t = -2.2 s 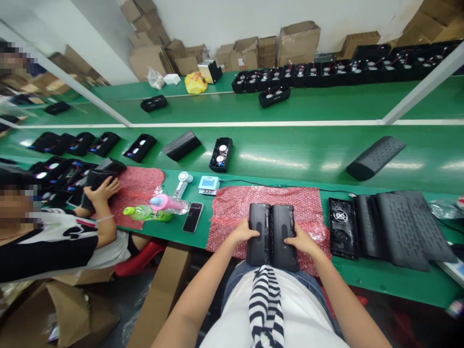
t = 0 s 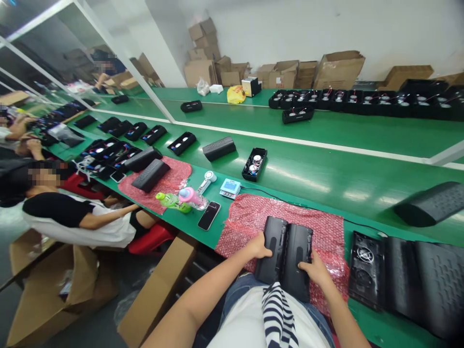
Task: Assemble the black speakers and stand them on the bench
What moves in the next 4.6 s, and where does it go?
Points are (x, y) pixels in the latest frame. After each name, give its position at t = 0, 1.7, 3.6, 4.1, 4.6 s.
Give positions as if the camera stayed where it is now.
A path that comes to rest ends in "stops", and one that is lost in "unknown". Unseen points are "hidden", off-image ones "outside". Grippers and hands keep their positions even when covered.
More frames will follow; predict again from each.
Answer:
black speaker: hidden (271, 249) hidden (296, 181) (299, 164)
black speaker: (297, 260) (297, 261) hidden (358, 199) (364, 178)

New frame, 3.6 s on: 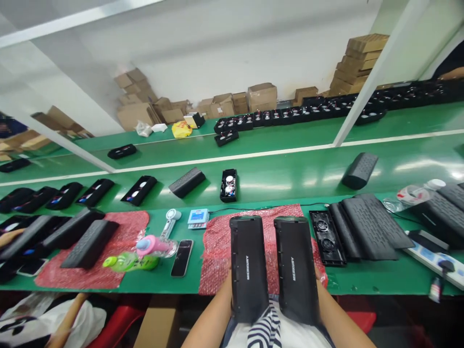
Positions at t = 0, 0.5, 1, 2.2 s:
black speaker: hidden (255, 190) (255, 175) (273, 176)
black speaker: hidden (300, 187) (301, 170) (310, 168)

